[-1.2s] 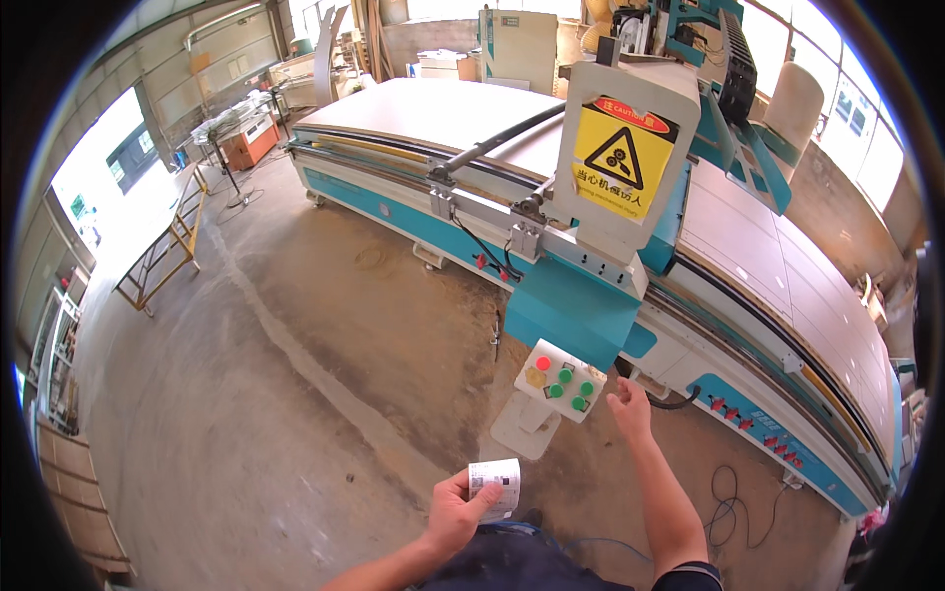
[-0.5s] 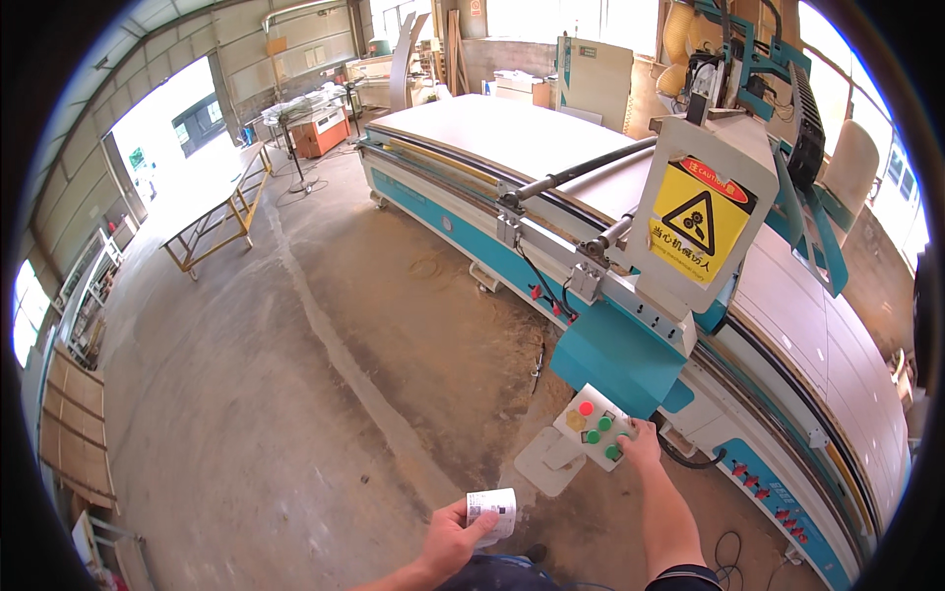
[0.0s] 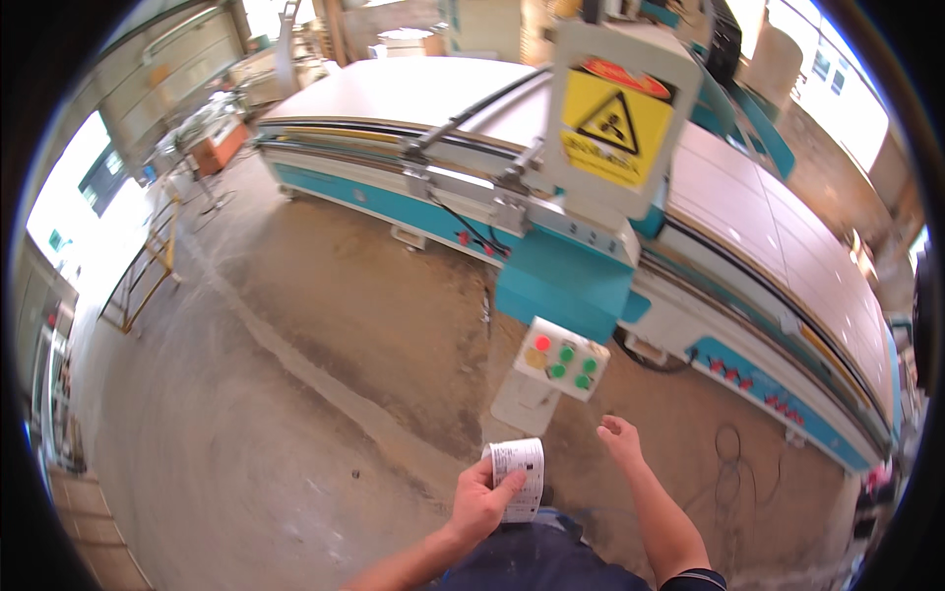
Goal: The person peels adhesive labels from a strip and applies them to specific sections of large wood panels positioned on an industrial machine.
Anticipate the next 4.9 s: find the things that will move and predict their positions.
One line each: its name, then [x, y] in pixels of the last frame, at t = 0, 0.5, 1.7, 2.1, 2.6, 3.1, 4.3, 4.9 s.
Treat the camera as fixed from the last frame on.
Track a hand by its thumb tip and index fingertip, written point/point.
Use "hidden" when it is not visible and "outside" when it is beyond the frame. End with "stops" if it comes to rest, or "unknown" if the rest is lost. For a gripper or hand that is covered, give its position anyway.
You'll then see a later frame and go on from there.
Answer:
white label strip with backing paper: [517, 477] [700, 445] [812, 331] [832, 306] [808, 286] hidden [800, 293] [806, 278]
small white printed label: hidden hidden [820, 316] [841, 280] [825, 211] [763, 183] [780, 197] [780, 197]
small white printed label: hidden hidden hidden hidden [802, 279] hidden [788, 296] [796, 276]
left hand: [522, 473]/[526, 460] [694, 468]/[698, 427] [810, 333]/[810, 334] [830, 303]/[828, 298] [804, 282]/[801, 280] [794, 295]/[792, 298] [792, 288]/[790, 291] [805, 276]/[803, 278]
right hand: [600, 429]/[607, 416] [718, 459]/[721, 426] [820, 325]/[819, 318] [841, 284]/[841, 284] [826, 210]/[827, 212] [767, 184]/[766, 186] [797, 235]/[794, 229] [807, 270]/[804, 265]

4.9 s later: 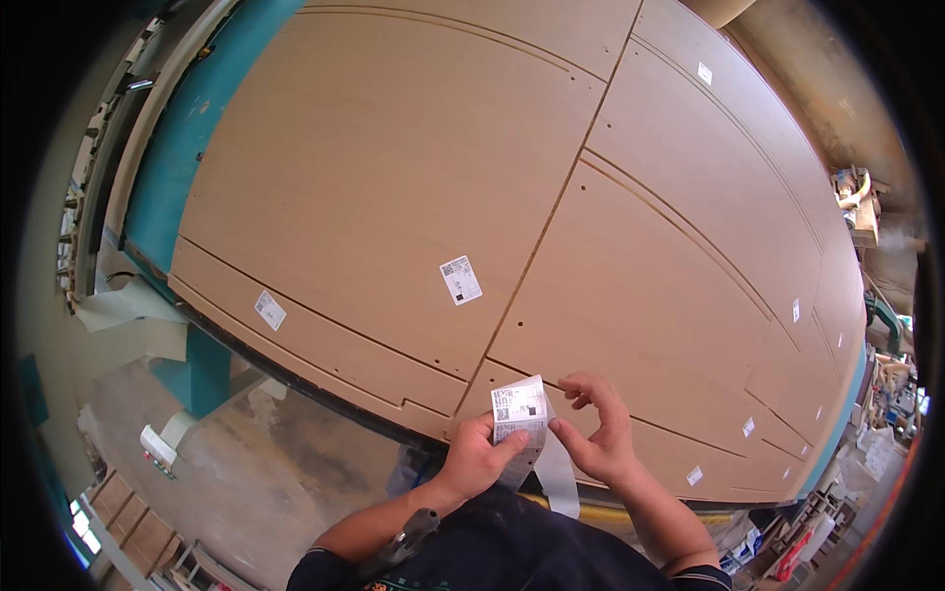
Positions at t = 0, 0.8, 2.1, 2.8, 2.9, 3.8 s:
white label strip with backing paper: [532, 439] [544, 429] [526, 491] outside outside outside
small white printed label: [518, 403] [605, 141] [541, 29] [541, 29] [541, 29] hidden
left hand: [527, 435]/[533, 425] [527, 433]/[530, 420] [521, 495]/[525, 464] outside outside outside
right hand: [554, 420]/[557, 397] [623, 147]/[626, 153] [556, 511]/[560, 479] outside outside outside

